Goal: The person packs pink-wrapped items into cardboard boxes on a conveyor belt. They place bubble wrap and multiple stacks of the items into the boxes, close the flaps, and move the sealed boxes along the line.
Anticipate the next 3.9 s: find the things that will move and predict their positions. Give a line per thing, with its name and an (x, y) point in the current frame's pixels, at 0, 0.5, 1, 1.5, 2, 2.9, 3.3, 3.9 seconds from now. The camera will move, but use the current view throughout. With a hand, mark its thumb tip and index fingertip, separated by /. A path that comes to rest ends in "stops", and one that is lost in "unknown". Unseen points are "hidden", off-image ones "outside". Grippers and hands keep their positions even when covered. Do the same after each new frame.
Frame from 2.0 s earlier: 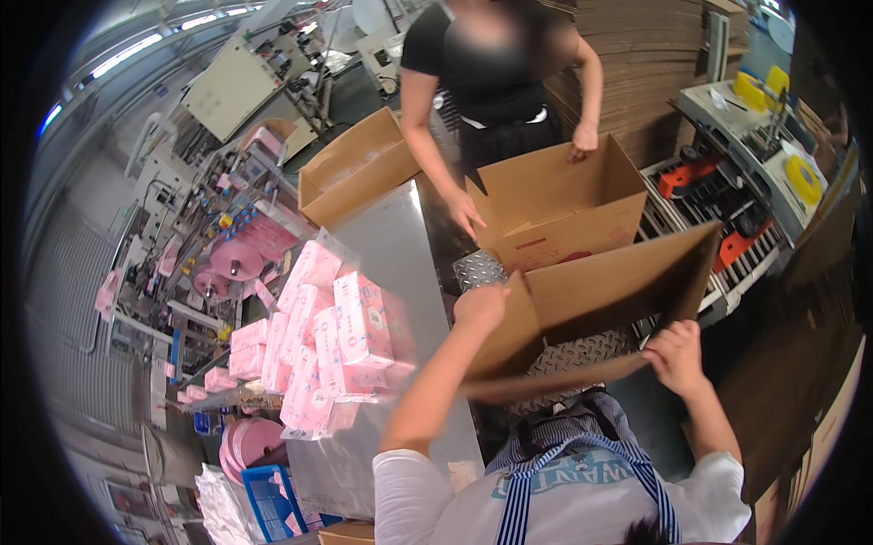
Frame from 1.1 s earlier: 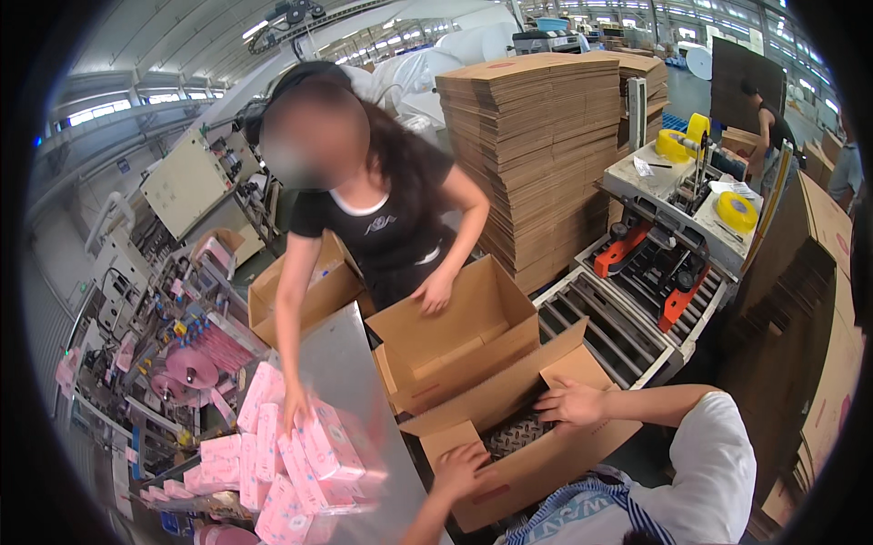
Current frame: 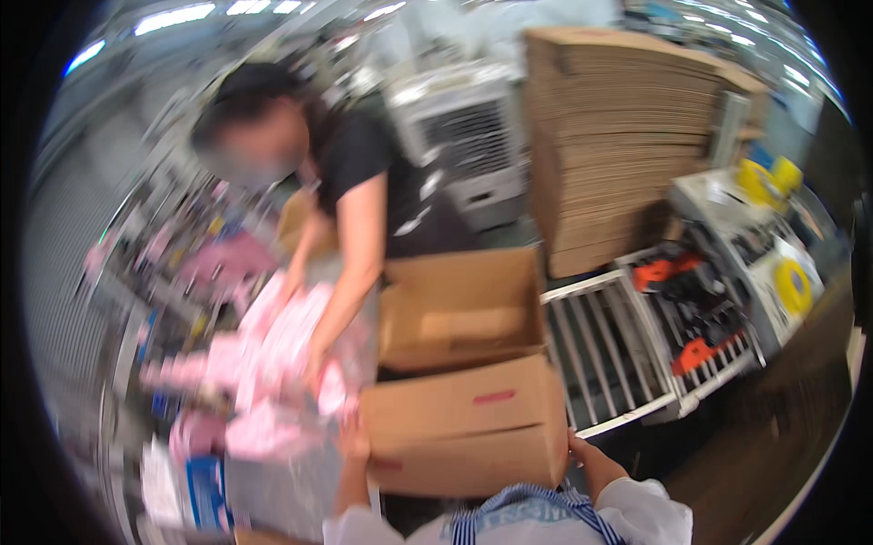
brown cardboard box: (464, 429) (562, 393) (533, 426) (497, 424) (483, 421) stops
row of pink tissue packs: hidden (288, 398) (288, 398) (288, 398) (297, 427) (316, 470) (322, 469) (325, 455)
left hand: (372, 417)/(363, 404) (464, 410)/(469, 407) (442, 448)/(434, 433) (359, 420)/(358, 419) (314, 445)/(307, 449) (308, 514)/(317, 520) (312, 517)/(323, 520) (287, 506)/(305, 502)
right hand: (578, 415)/(571, 424) (649, 370)/(650, 381) (626, 372)/(629, 341) (561, 363)/(567, 342) (328, 402)/(334, 385) (259, 383)/(236, 373) (300, 362)/(291, 371) (337, 388)/(352, 401)

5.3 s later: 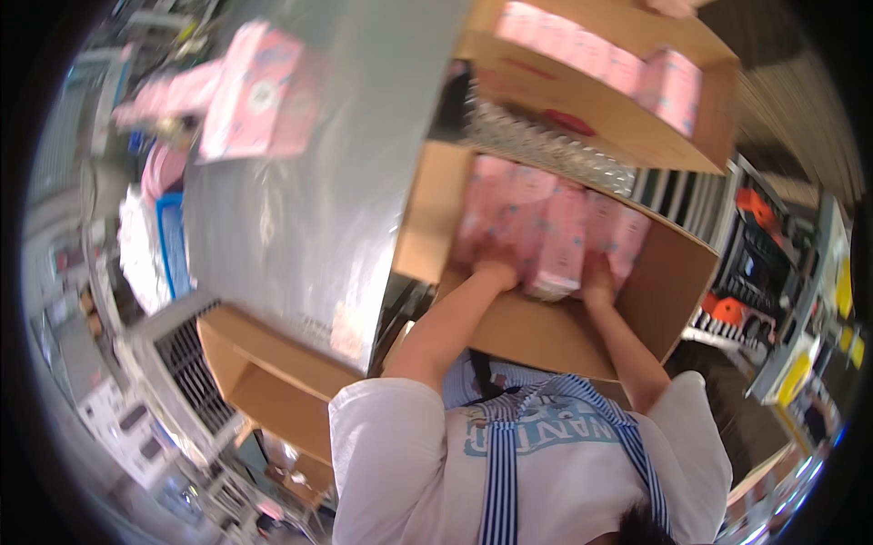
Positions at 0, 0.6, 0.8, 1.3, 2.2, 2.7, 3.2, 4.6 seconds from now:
small clear plastic pieces: hidden hidden (332, 339) (332, 351) (472, 226) (493, 247) hidden hidden
left hand: (524, 277)/(515, 259) (318, 365)/(312, 365) (343, 345)/(318, 348) (342, 344)/(334, 341) (463, 241)/(464, 249) (489, 266)/(485, 268) (269, 394)/(269, 392) (300, 372)/(302, 373)
right hand: (584, 272)/(595, 256) (497, 232)/(492, 224) (471, 240)/(468, 234) (494, 229)/(494, 229) (510, 213)/(522, 184) (509, 235)/(510, 209) (596, 237)/(607, 227) (566, 305)/(566, 298)

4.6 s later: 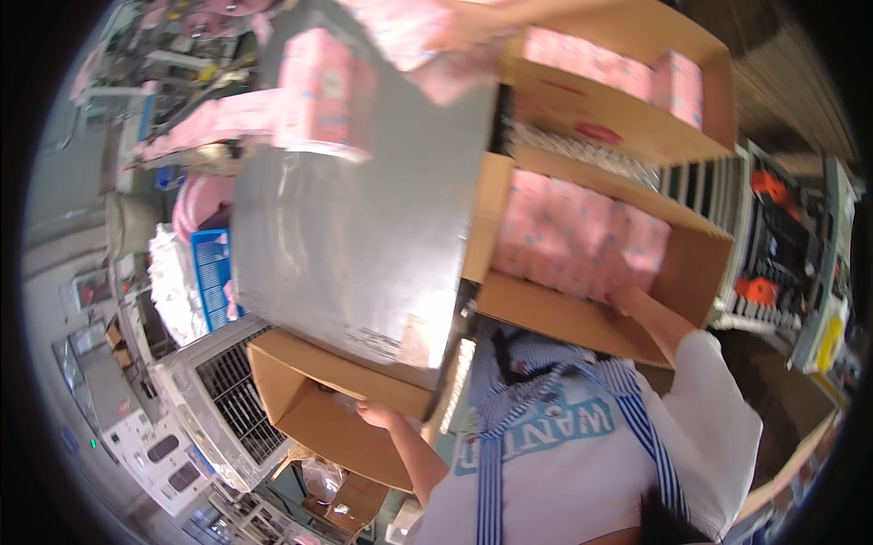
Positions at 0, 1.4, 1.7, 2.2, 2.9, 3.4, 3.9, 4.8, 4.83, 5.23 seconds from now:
row of pink tissue packs: hidden (328, 209) (356, 203) (358, 293) (369, 264) (358, 242) (346, 233) (588, 254) (588, 249) (604, 253)
left hand: (360, 397)/(361, 399) (328, 242)/(299, 232) (333, 260)/(319, 260) (314, 335)/(320, 330) (311, 327)/(322, 325) (307, 329)/(324, 319) (283, 340)/(294, 315) (498, 192)/(512, 195) (504, 191)/(516, 194) (545, 197)/(532, 153)
right hand: (612, 304)/(611, 298) (317, 99)/(301, 64) (352, 158)/(353, 131) (297, 161)/(280, 122) (316, 106)/(329, 102) (355, 148)/(377, 133) (419, 117)/(414, 122) (694, 293)/(676, 287) (691, 291)/(674, 287) (627, 258)/(654, 224)

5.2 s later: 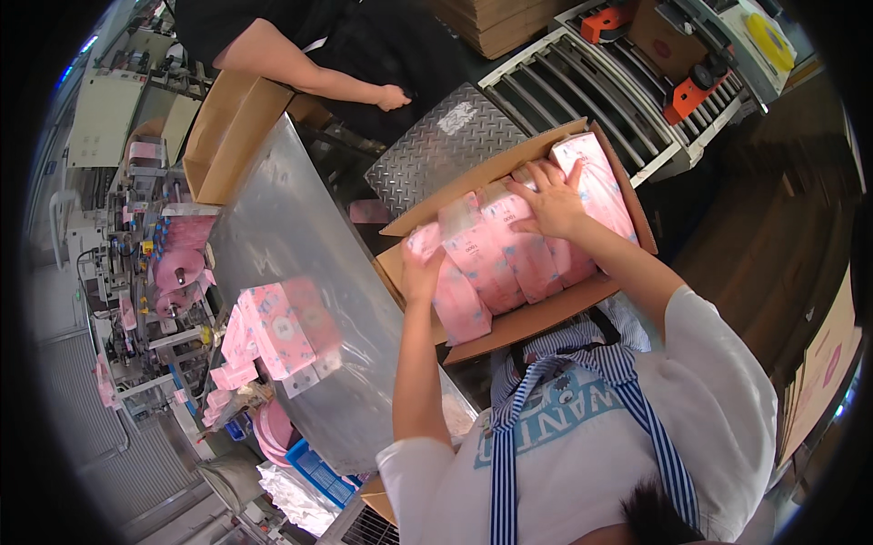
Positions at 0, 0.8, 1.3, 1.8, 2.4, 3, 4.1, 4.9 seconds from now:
brown cardboard box: (518, 245) (518, 245) (519, 216) (526, 196) (546, 204) (597, 90) (662, 38) (676, 33)
row of pink tissue packs: (516, 238) (521, 239) (533, 197) (533, 197) hidden hidden hidden hidden
left hand: (438, 249)/(407, 231) (462, 318)/(461, 326) (409, 302)/(387, 297) (492, 250)/(478, 230) (478, 260)/(460, 258) (527, 137)/(494, 137) (568, 229)/(546, 222) (539, 267)/(538, 262)
right hand: (522, 227)/(513, 185) (606, 260)/(593, 242) (616, 150)/(615, 142) (597, 226)/(596, 205) (587, 183)/(593, 160) (620, 34)/(622, 26) (663, 80)/(666, 55) (658, 254)/(658, 248)

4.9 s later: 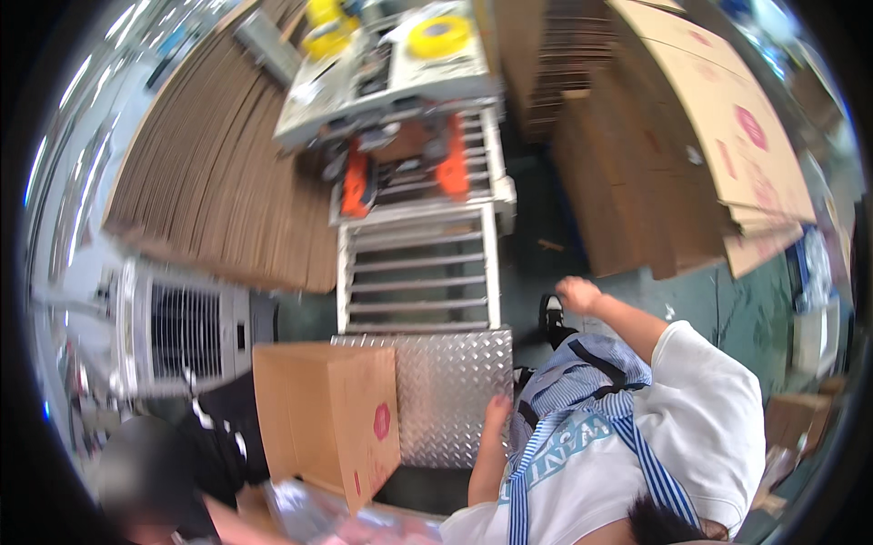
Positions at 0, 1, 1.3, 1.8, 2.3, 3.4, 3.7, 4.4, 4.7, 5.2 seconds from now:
brown cardboard box: (716, 116) (715, 223) (588, 281) (441, 409) (449, 416) (447, 401) (456, 404) (458, 341) (437, 401) (478, 370)
left hand: (507, 396)/(505, 391) (553, 284)/(519, 277) (476, 460)/(462, 472) (416, 476)/(411, 477) (397, 505)/(400, 508) (477, 436)/(457, 432) (465, 448)/(432, 452) (442, 454)/(447, 433) (427, 498)/(430, 485) (463, 474)/(456, 470)

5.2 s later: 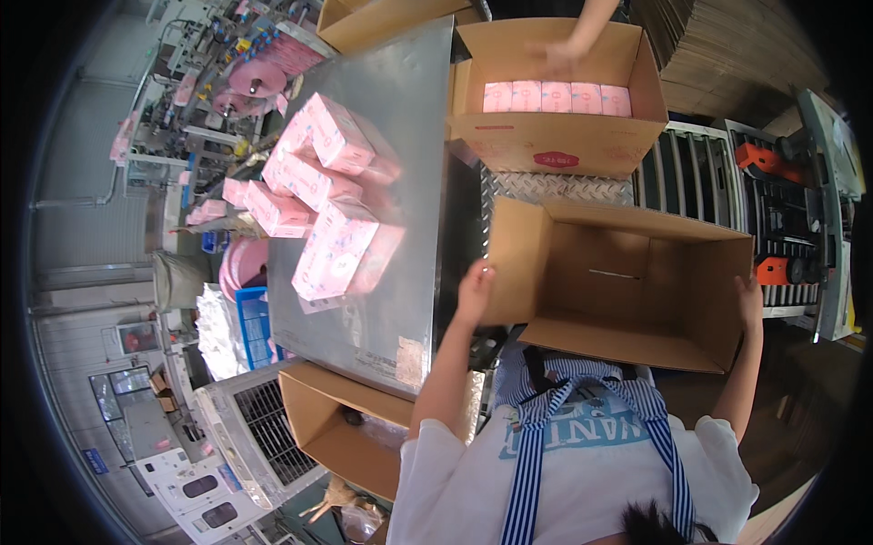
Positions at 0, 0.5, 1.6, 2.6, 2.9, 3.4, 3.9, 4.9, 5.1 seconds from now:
brown cardboard box: (617, 283) (569, 269) (453, 268) stops
row of pink tissue packs: (331, 243) (319, 252) (310, 256) (353, 239) (343, 240) (336, 265) (378, 316) (567, 266) (567, 282)
left hand: (491, 269)/(493, 259) (369, 252)/(351, 229) (316, 275)/(291, 270) (280, 227)/(273, 226) (296, 296)/(293, 293) (299, 311)/(317, 305) (317, 339)/(343, 330) (537, 290)/(513, 257) (544, 308)/(521, 270)
right hand: (741, 277)/(745, 261) (675, 250)/(697, 233) (344, 214)/(336, 189) (400, 209)/(416, 174) (391, 205)/(403, 169) (380, 203)/(402, 203) (449, 204)/(459, 230) (588, 274)/(614, 244) (589, 297)/(618, 261)

